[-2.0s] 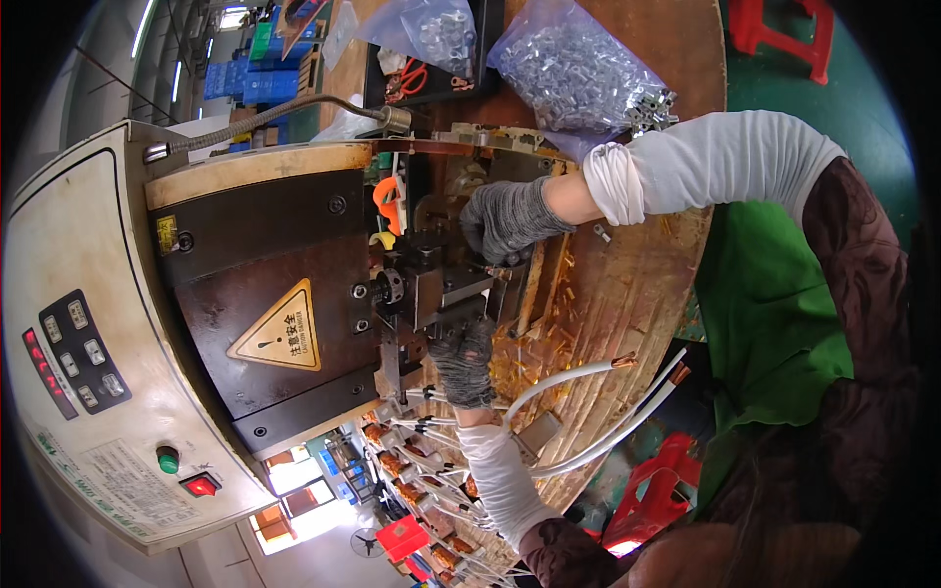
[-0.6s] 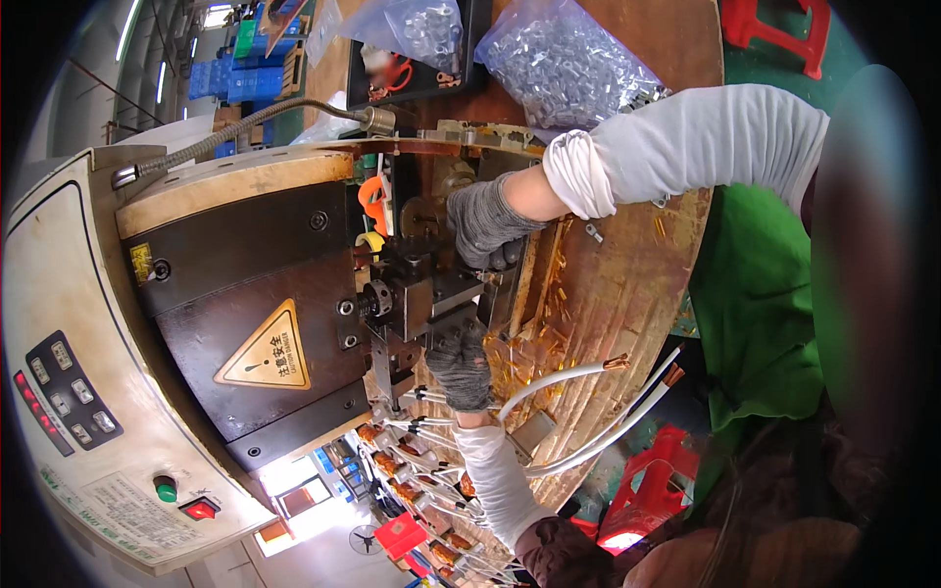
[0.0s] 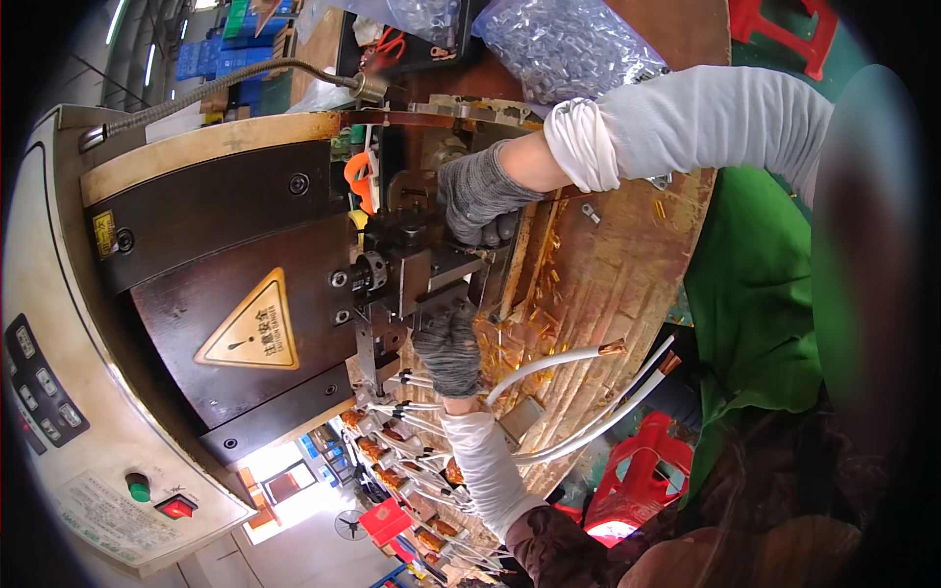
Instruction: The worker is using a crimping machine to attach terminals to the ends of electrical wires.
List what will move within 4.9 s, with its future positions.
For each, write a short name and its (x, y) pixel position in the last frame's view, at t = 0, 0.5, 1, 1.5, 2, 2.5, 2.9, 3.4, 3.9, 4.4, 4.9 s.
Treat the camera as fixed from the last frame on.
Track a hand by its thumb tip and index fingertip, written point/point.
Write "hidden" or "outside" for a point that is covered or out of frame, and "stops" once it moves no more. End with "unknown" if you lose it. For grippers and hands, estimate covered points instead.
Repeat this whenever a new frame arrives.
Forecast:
copper coil assembly with white leads: (516, 422) (506, 445) (494, 472) (494, 472) (494, 472) (501, 497) (504, 512) (491, 512) (506, 502) (499, 498) (483, 505)
silver terminal lug: (591, 213) (591, 213) (591, 213) (591, 213) (591, 213) (591, 213) (591, 213) (591, 213) (591, 213) (591, 213) (592, 236)
left hand: (465, 308)/(459, 299) (508, 359)/(508, 335) (339, 388)/(333, 382) (330, 451)/(310, 439) (630, 474)/(632, 462) (616, 401)/(620, 384) (616, 374)/(606, 348) (574, 341)/(570, 319) (599, 334)/(598, 313) (633, 345)/(631, 324) (575, 326)/(578, 310)
right hand: (471, 241)/(476, 240) (521, 242)/(523, 243) (572, 181)/(572, 178) (646, 289)/(657, 285) (694, 349)/(687, 334) (695, 344)/(691, 327) (657, 323)/(664, 302) (609, 247)/(637, 233) (630, 300)/(615, 286) (666, 268)/(662, 264) (594, 204)/(585, 204)

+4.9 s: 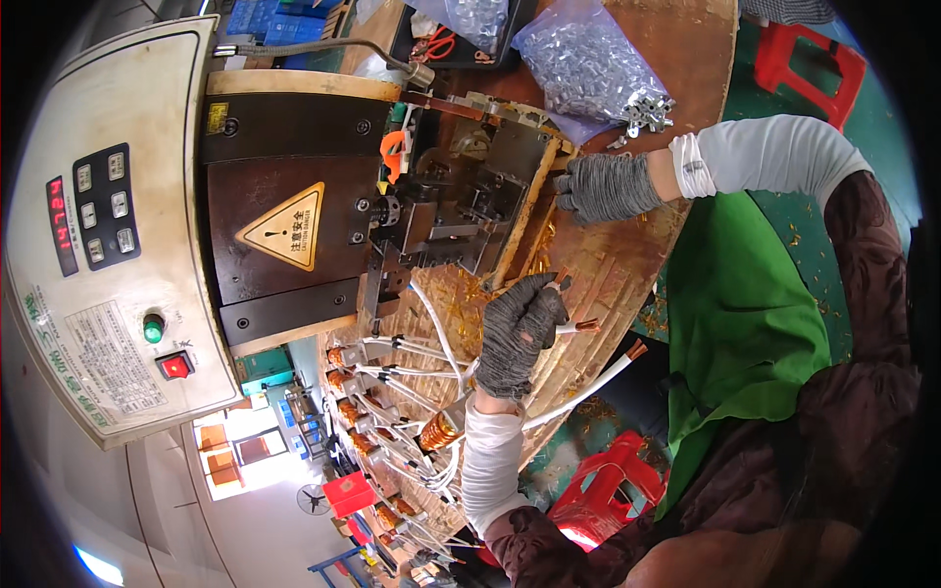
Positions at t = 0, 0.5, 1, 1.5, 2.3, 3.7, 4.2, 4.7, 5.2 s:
silver terminal lug: (579, 229) (579, 245) (573, 270) (567, 268) (573, 267) (542, 257) (505, 238) (487, 234) (482, 225)
left hand: (554, 291)/(560, 283) (557, 288)/(557, 274) (553, 288)/(550, 272) (556, 285)/(551, 271) (555, 296)/(549, 257) (523, 309)/(526, 286) (490, 285)/(484, 264) (473, 276)/(469, 266) (466, 271)/(469, 270)
right hand: (592, 206)/(584, 205) (589, 249)/(579, 248) (587, 268)/(574, 268) (583, 265)/(573, 266) (588, 262)/(575, 263) (548, 245)/(540, 241) (511, 230)/(505, 231) (493, 223)/(488, 219) (484, 215)/(480, 213)

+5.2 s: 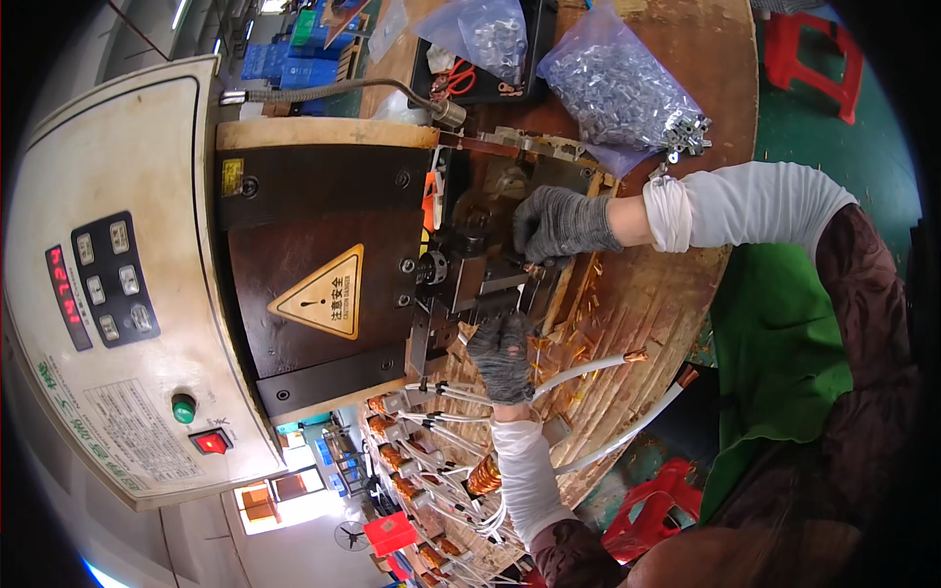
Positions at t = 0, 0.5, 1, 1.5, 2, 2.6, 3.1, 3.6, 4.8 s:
copper coil assembly with white leads: (490, 472) (488, 472) (488, 473) (488, 474) (485, 471) (490, 484) (516, 451) (491, 475) outside
silver terminal lug: (528, 269) (525, 273) hidden hidden hidden hidden hidden (647, 261) hidden
left hand: (512, 316)/(516, 315) (503, 317)/(505, 320) (502, 322)/(496, 314) (503, 317)/(503, 317) (504, 317)/(504, 317) (576, 334)/(567, 306) (485, 510)/(472, 501) (504, 485)/(512, 437) (738, 568)/(713, 548)
right hand: (529, 258)/(524, 256) (523, 256)/(522, 251) (522, 253)/(523, 249) (525, 258)/(524, 256) (524, 256)/(522, 255) (598, 251)/(589, 246) (592, 396)/(562, 377) (513, 480)/(500, 460) outside

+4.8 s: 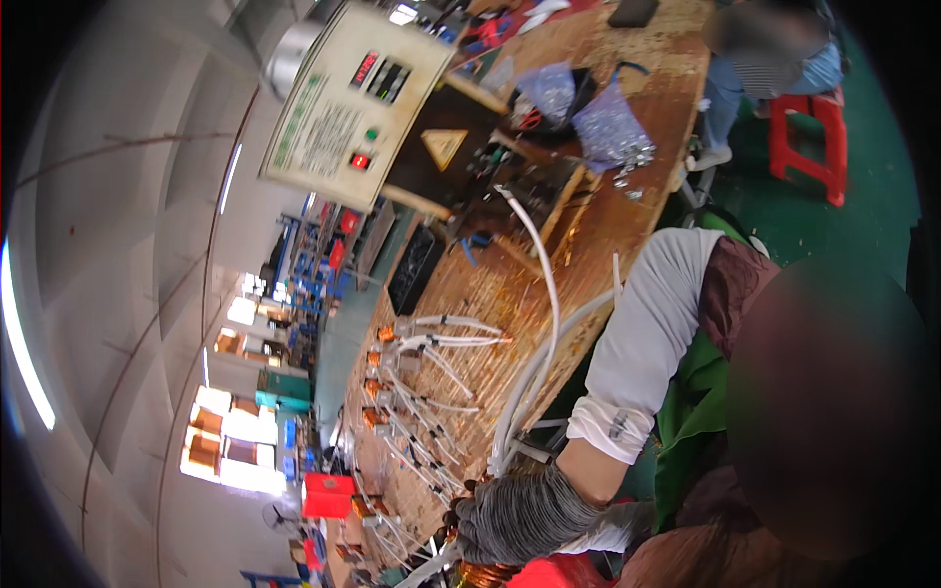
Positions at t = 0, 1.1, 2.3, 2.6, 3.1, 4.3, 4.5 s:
copper coil assembly with white leads: (482, 567) (756, 51) hidden hidden hidden hidden hidden
left hand: (658, 361)/(635, 364) (727, 53)/(722, 51) (659, 52)/(662, 53) (675, 221)/(672, 213) (458, 375)/(459, 374) (450, 381)/(450, 387) (443, 388)/(444, 395)
right hand: (522, 490)/(501, 476) (767, 81)/(755, 42) (610, 67)/(601, 59) unknown

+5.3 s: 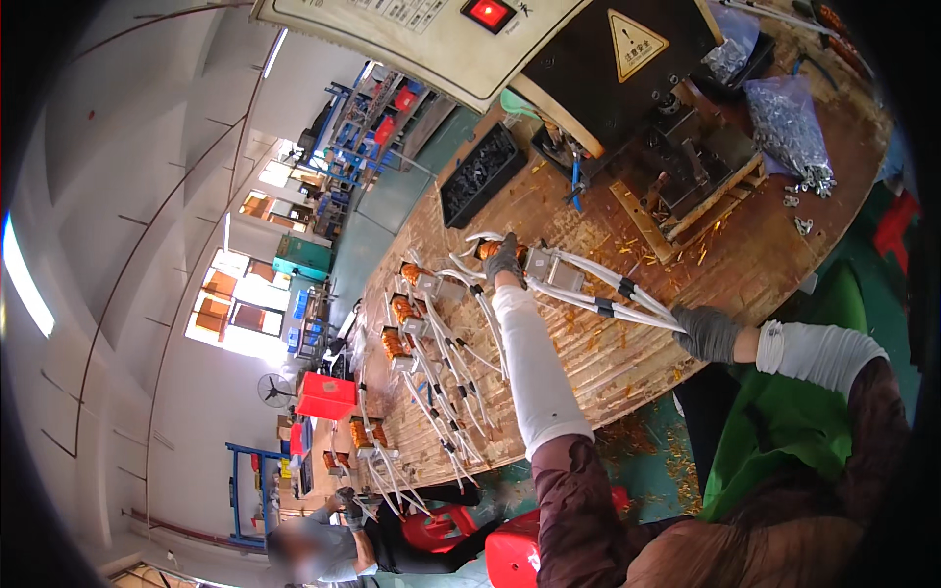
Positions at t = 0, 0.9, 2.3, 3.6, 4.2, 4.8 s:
copper coil assembly with white leads: (526, 262) (528, 265) (560, 260) (522, 262) (540, 278) (506, 352)
left hand: (496, 241)/(491, 249) (499, 256)/(489, 266) (627, 335)/(624, 315) (506, 240)/(509, 246) (511, 257)/(508, 259) (456, 326)/(467, 324)
right hand: (677, 339)/(680, 326) (682, 331)/(685, 322) (708, 356)/(711, 345) (665, 355)/(668, 283) (690, 358)/(673, 312) (704, 325)/(670, 294)

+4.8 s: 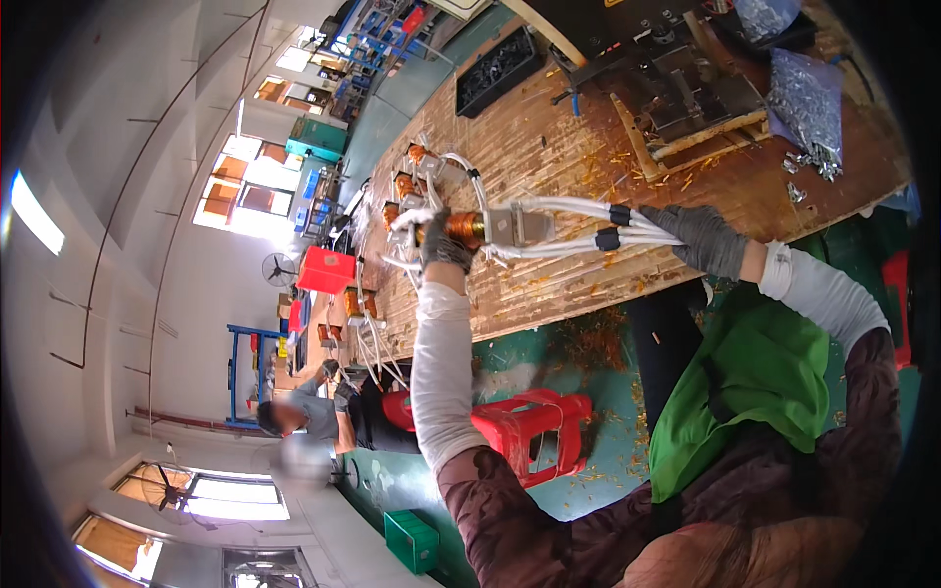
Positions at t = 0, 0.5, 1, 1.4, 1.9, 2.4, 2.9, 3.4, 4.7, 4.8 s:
copper coil assembly with white leads: (479, 228) (492, 228) (491, 218) (509, 211) (492, 219) (480, 227) (512, 217) (512, 215) (515, 196) (497, 209)
left hand: (443, 204)/(455, 204) (456, 214)/(479, 211) (464, 203)/(482, 201) (472, 201)/(486, 199) (456, 216)/(467, 217) (454, 231)/(459, 236) (617, 201)/(619, 185) (679, 202)/(683, 192) (689, 208)/(700, 194) (673, 217)/(682, 199)
right hand: (675, 245)/(644, 206) (645, 231)/(619, 208) (659, 223)/(632, 199) (666, 220)/(641, 198) (644, 226)/(623, 205) (670, 233)/(668, 215) (695, 210)/(695, 204) (719, 210)/(727, 215) (777, 223)/(783, 210) (743, 231)/(747, 195)

